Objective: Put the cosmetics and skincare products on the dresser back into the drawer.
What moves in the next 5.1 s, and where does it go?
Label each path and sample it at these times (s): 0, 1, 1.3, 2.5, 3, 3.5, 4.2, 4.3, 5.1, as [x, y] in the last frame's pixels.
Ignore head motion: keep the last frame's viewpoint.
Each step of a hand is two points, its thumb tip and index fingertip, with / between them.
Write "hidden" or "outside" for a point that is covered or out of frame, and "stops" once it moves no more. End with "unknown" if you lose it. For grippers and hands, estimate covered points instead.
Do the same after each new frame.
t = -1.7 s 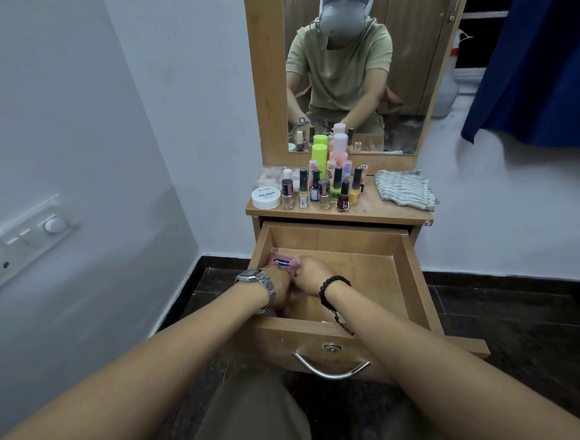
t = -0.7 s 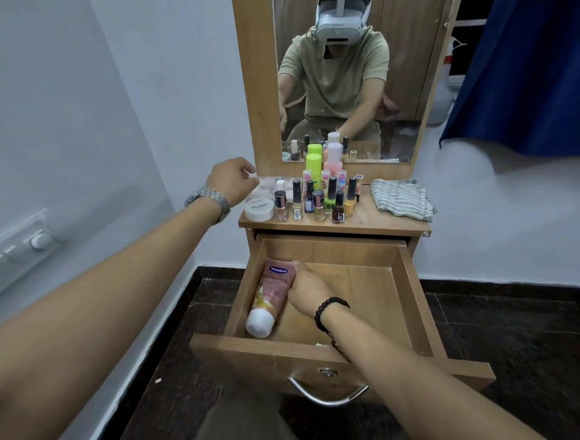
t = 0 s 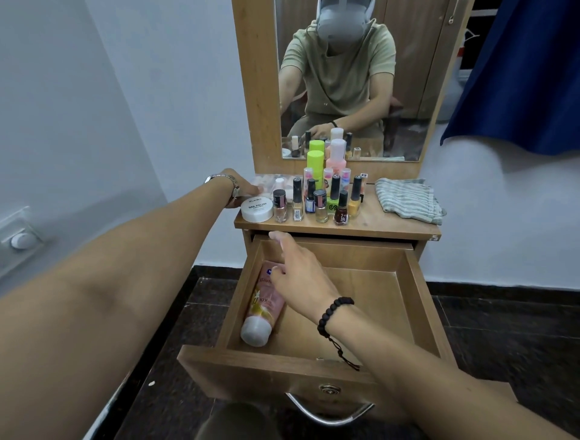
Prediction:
clear plastic case of press-on nails: [265, 184] [219, 178] [204, 173] [409, 307] [413, 310] [438, 325] [461, 343] stops
round white jar: [256, 209] [256, 209] [256, 209] [256, 209] [256, 209] [256, 209] [258, 209] [258, 209] [307, 282]
left hand: [267, 187]/[250, 191] [204, 178]/[202, 182] [181, 176]/[181, 180] [355, 304]/[356, 281] [360, 303]/[347, 296] [329, 256]/[325, 264] [268, 223]/[251, 196] [268, 223]/[249, 196] [310, 302]/[307, 261]
right hand: [277, 264]/[271, 226] [282, 289]/[277, 252] [288, 282]/[281, 250] [377, 325]/[379, 308] [374, 324]/[373, 306] [375, 327]/[373, 295] stops

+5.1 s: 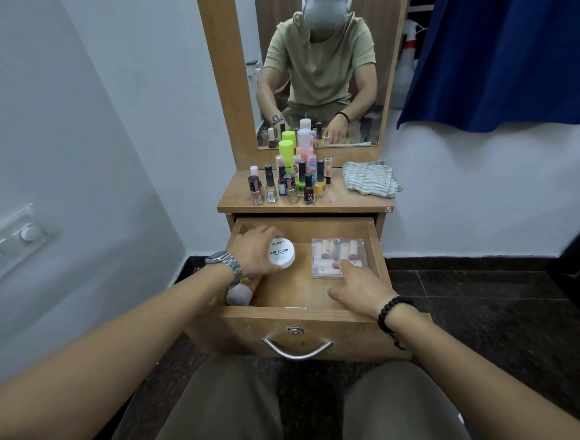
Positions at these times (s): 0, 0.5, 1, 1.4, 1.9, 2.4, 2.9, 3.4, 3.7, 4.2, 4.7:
pinkish nail polish with wide dark cap: [256, 190] [256, 190] [256, 190] [256, 190] [256, 189] [260, 195] [299, 240] [308, 250] [313, 254] stops
left hand: [283, 269]/[281, 236] [289, 265]/[291, 241] [286, 259]/[286, 240] [279, 222]/[281, 223] [256, 187]/[251, 173] [265, 199]/[258, 189] [301, 249]/[301, 236] [268, 198]/[268, 205] [262, 172]/[262, 166] [272, 174]/[273, 164] [267, 170]/[265, 162]
right hand: [331, 285]/[333, 258] [329, 285]/[331, 262] [329, 285]/[329, 264] [328, 287]/[330, 265] [329, 287]/[330, 265] [331, 283]/[328, 261] [294, 254]/[292, 231] [303, 265]/[302, 249] [306, 269]/[304, 252] [306, 267]/[305, 250] [309, 264]/[310, 248]

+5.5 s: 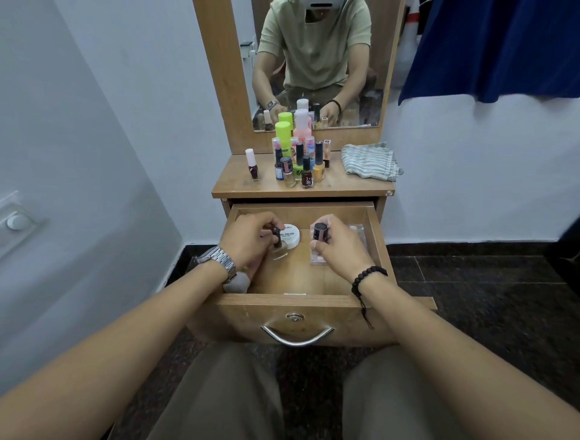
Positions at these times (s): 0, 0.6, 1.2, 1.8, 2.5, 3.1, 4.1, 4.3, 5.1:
pinkish nail polish with wide dark cap: [320, 234] [383, 205] [369, 214] [288, 240] [273, 249] stops
clear beige nail polish with black cap: [278, 244] [361, 259] stops
yellow nail polish with black cap: [318, 164] [318, 164] [318, 164] [318, 164] [318, 164] [319, 165] [328, 251] [328, 259] [331, 259]
left hand: [274, 239]/[281, 232] [354, 252]/[366, 245] [348, 243]/[350, 230] [243, 254]/[251, 245] [241, 257]/[249, 247] [241, 256]/[247, 249] [242, 256]/[248, 251] [245, 256]/[251, 251] [299, 141]/[302, 128]
right hand: [312, 242]/[314, 228] [372, 210]/[377, 195] [362, 221]/[364, 205] [288, 249]/[282, 232] [262, 229]/[267, 214] [333, 150]/[315, 149] [335, 235]/[326, 236] [334, 244]/[326, 246] [324, 235]/[321, 215]

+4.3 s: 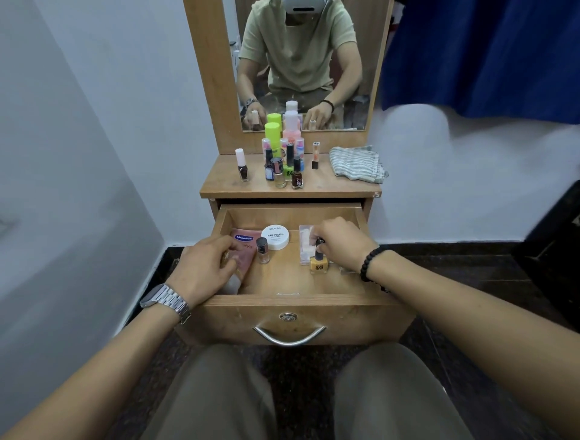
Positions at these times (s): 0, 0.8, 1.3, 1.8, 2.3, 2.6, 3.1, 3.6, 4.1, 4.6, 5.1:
green nail polish with black cap: [289, 163] [289, 163] [295, 157] [322, 188] [301, 264] [335, 279] [351, 276] stops
dark red nail polish with black cap: [296, 175] [296, 175] [296, 175] [296, 175] [296, 175] [296, 175] [296, 175] [296, 175] [298, 175] [302, 216] [280, 249]
left hand: [236, 257]/[242, 251] [290, 142]/[292, 129] [295, 142]/[296, 137] [318, 169]/[317, 159] [302, 258]/[302, 250] [340, 269]/[337, 258] [360, 262]/[358, 254] [337, 206]/[335, 204] [296, 163]/[302, 153] [298, 207]/[299, 200] [285, 242]/[282, 234]
right hand: [324, 244]/[316, 246] [316, 235]/[312, 215] [335, 214]/[336, 203] [355, 194]/[354, 196] [353, 201]/[352, 203] [354, 203]/[353, 205] [357, 207]/[355, 207] [361, 205]/[358, 204] [364, 206]/[361, 204] [361, 204]/[357, 202] [354, 210]/[350, 209]

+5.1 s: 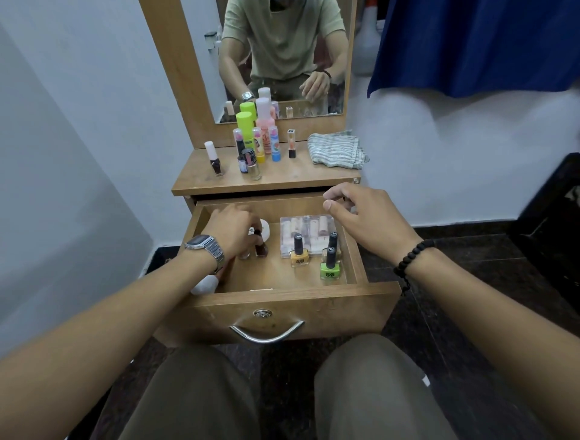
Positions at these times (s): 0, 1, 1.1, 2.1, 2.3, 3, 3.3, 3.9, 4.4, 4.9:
gold nail polish with wide dark cap: [252, 164] [251, 168] [251, 168] [236, 264] stops
dark nail polish with white cap: [213, 158] [213, 158] [213, 158] [213, 158] [213, 158] [213, 158] [213, 158] [216, 162] [233, 206] [251, 257]
left hand: [263, 237]/[260, 229] [248, 160]/[257, 145] [248, 160]/[256, 149] [231, 267]/[243, 256] [231, 266]/[244, 259] [218, 256]/[222, 254] [217, 256]/[218, 257] stops
right hand: [326, 200]/[324, 199] [321, 208]/[319, 201] [320, 209]/[318, 201] [312, 216]/[308, 205] [313, 218]/[307, 208] [275, 205]/[268, 190] [213, 150]/[192, 129] [217, 156]/[209, 152] [237, 197]/[228, 198] [258, 245]/[244, 252]

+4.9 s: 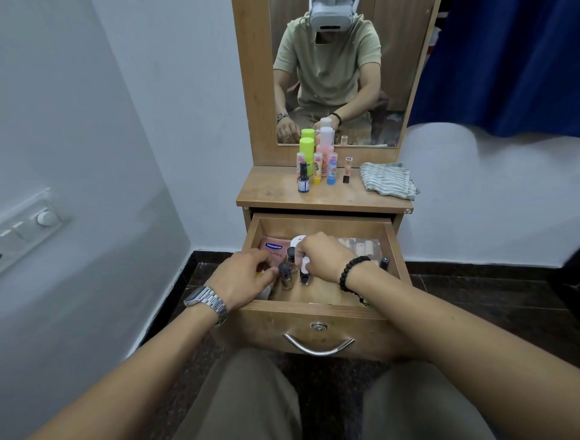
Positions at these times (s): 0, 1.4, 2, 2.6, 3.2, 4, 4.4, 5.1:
blue lip balm with pink cap: [332, 169] [332, 169] [332, 170] [346, 207] [374, 233] [373, 234] [349, 259] [330, 271]
yellow lip balm with pink cap: [317, 168] [317, 168] [317, 168] [317, 168] [321, 169] [341, 177] [322, 270] [318, 271]
left hand: [277, 267]/[275, 266] [279, 270]/[279, 268] [278, 270]/[278, 268] [278, 269]/[278, 267] [323, 161]/[324, 159] [346, 161]/[347, 158] [326, 260]/[327, 251] [321, 261]/[321, 246]
right hand: [313, 260]/[299, 265] [345, 157]/[330, 137] [341, 156]/[332, 153] [353, 201]/[346, 194] [382, 229]/[376, 218] [387, 229]/[379, 219] [357, 252]/[348, 233] [330, 262]/[325, 236]

